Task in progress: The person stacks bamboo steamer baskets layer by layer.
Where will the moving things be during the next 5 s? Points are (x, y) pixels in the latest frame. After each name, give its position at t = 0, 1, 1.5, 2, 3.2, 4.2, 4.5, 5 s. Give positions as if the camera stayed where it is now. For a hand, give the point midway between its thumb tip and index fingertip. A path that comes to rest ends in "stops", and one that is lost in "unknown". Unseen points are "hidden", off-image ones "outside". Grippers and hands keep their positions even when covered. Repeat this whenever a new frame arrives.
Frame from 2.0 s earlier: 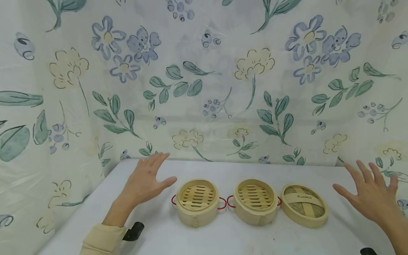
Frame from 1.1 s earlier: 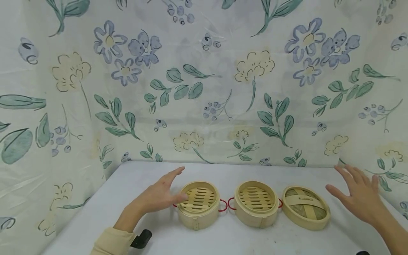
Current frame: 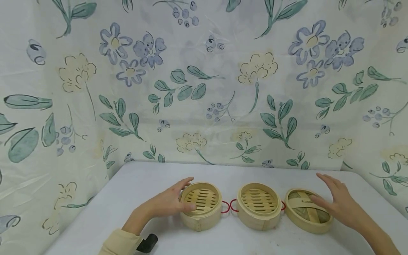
left hand: (185, 189) (186, 196) (187, 195) (187, 195) (184, 197) stops
right hand: (301, 184) (281, 189) (268, 191) (258, 196) (252, 204) (252, 202) (253, 200) (253, 198)

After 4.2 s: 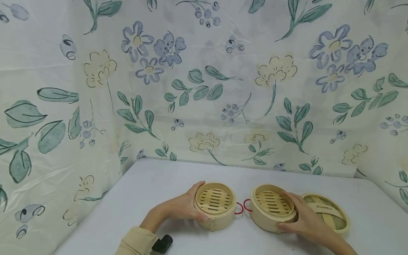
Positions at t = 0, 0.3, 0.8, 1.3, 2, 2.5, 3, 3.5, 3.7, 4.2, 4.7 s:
bamboo steamer basket with red handles: (273, 208) (274, 207) (273, 204) (271, 198) (260, 191) (243, 188) (229, 189) (222, 188) (219, 189) (215, 190) (214, 192)
right hand: (267, 204) (267, 202) (267, 200) (264, 194) (255, 187) (239, 185) (223, 186) (216, 185) (213, 185) (209, 186) (208, 188)

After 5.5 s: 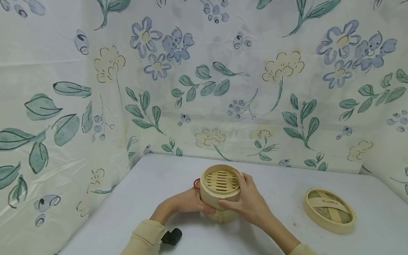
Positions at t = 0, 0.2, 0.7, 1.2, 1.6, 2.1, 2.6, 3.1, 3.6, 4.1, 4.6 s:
right hand: (214, 183) (216, 183) (228, 183) (249, 186) (264, 188) (280, 190) (298, 192) (305, 195) (310, 199) stops

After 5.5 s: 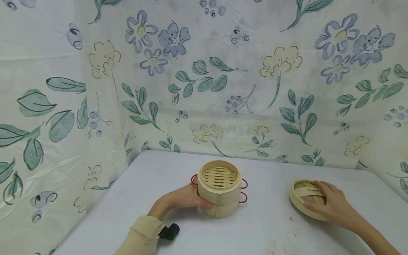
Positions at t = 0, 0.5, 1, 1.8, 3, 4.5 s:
woven bamboo steamer lid: (312, 200) (300, 192) (286, 182) (267, 167) (223, 164) (217, 170)
right hand: (297, 190) (284, 184) (271, 174) (253, 158) (211, 156) (207, 158)

